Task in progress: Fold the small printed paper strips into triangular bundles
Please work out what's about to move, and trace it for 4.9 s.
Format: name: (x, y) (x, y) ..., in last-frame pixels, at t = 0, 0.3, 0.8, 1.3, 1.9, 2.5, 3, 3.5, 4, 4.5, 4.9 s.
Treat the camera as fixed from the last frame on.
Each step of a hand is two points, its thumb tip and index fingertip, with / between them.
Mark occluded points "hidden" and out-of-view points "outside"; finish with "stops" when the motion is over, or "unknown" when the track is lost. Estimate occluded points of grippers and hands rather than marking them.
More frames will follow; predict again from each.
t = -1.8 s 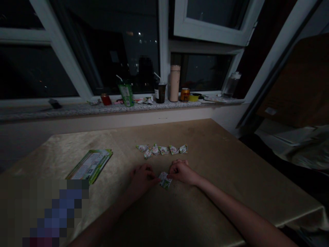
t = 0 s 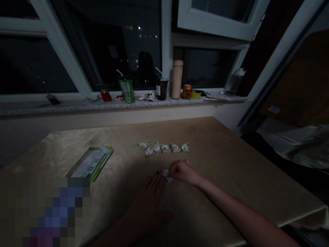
left hand: (169, 216)/(167, 177) (169, 209)/(168, 176) (171, 209)/(170, 176) (170, 209)/(170, 177) (170, 208)/(170, 178) (170, 207)/(168, 176) (170, 208)/(169, 177) (170, 207)/(168, 176) (170, 207)/(168, 176) (166, 206)/(165, 175) (169, 204)/(164, 175)
right hand: (168, 175)/(172, 178) (169, 174)/(173, 177) (169, 173)/(172, 177) (170, 174)/(175, 178) (172, 192)/(167, 178) (176, 187)/(172, 181) (176, 187)/(171, 179) (174, 186)/(168, 181) (173, 185)/(169, 174) (170, 187)/(165, 175) (169, 187)/(164, 176)

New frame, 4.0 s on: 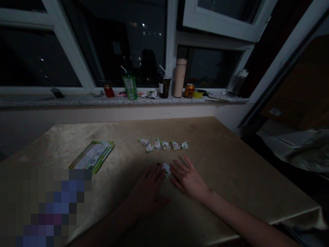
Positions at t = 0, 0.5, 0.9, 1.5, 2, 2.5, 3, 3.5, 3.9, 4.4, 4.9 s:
folded green and white printed paper strip: (167, 169) (165, 170) (164, 170) (163, 169) (163, 169) (165, 169) (164, 170) (165, 170) (166, 173) (163, 178) (165, 177)
left hand: (168, 201)/(167, 172) (164, 200)/(165, 170) (167, 198)/(163, 171) (159, 206)/(159, 173) (154, 206)/(159, 173) (164, 205)/(166, 173) (164, 201)/(165, 172) (162, 187)/(164, 170) (162, 176)/(161, 168) (159, 172)/(161, 170) (161, 182)/(162, 179)
right hand: (172, 180)/(168, 170) (169, 182)/(164, 170) (168, 182)/(164, 171) (167, 181)/(163, 171) (167, 182)/(163, 171) (168, 182)/(163, 171) (166, 182)/(162, 171) (168, 178)/(163, 169) (170, 169)/(167, 174) (169, 172)/(168, 174) (171, 173)/(170, 175)

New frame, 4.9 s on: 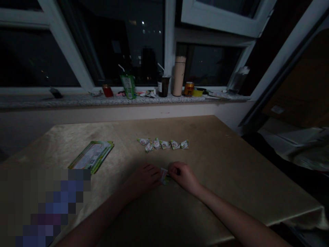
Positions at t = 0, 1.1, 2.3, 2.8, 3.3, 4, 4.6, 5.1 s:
left hand: (160, 181)/(161, 179) (156, 174)/(159, 174) (159, 171)/(155, 174) (161, 178)/(163, 170) (168, 206)/(169, 179) (172, 208)/(168, 180) (173, 204)/(166, 176) (172, 202)/(164, 176)

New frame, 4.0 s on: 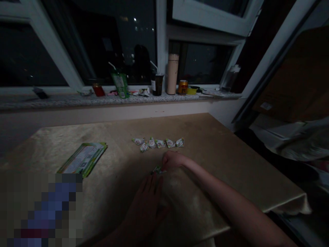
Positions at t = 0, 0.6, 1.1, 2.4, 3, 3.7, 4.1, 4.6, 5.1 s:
right hand: (162, 170)/(165, 171) (162, 170)/(165, 170) (162, 170)/(165, 170) (167, 184)/(162, 173) (168, 183)/(162, 174) (169, 177)/(162, 173) (169, 177)/(162, 174) (167, 179)/(161, 175) (166, 177)/(161, 180)

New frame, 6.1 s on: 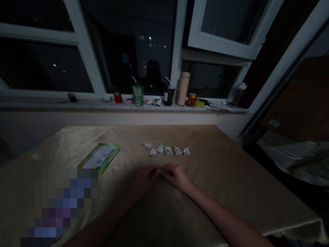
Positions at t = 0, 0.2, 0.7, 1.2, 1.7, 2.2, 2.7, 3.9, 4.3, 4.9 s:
left hand: (159, 172)/(161, 170) (161, 178)/(160, 168) (165, 176)/(166, 168) (166, 178)/(168, 174) (163, 176)/(167, 171) (158, 173)/(161, 164) (155, 171)/(158, 169) (167, 180)/(162, 185) (165, 175)/(164, 178) (162, 171)/(163, 178)
right hand: (163, 174)/(159, 171) (163, 171)/(160, 169) (162, 172)/(161, 169) (162, 174)/(162, 172) (162, 173)/(163, 172) (162, 172)/(158, 171) (164, 172)/(159, 172) (160, 176)/(166, 177) (163, 173)/(167, 174) (162, 175)/(164, 184)

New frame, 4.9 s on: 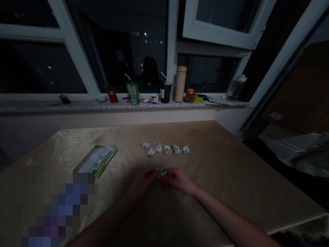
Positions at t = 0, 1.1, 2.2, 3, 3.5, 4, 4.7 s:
folded green and white printed paper strip: (161, 172) (162, 177) (158, 181) (158, 177) (159, 175) (160, 176) (164, 183)
left hand: (161, 172)/(162, 179) (158, 176)/(160, 182) (156, 174)/(160, 180) (165, 183)/(159, 192) (162, 181)/(159, 192) (163, 183)/(159, 193) (166, 188)/(164, 193)
right hand: (160, 177)/(164, 185) (162, 181)/(164, 190) (159, 185)/(161, 195) (161, 175)/(165, 183) (162, 176)/(164, 187) (162, 176)/(167, 182) (162, 178)/(169, 185)

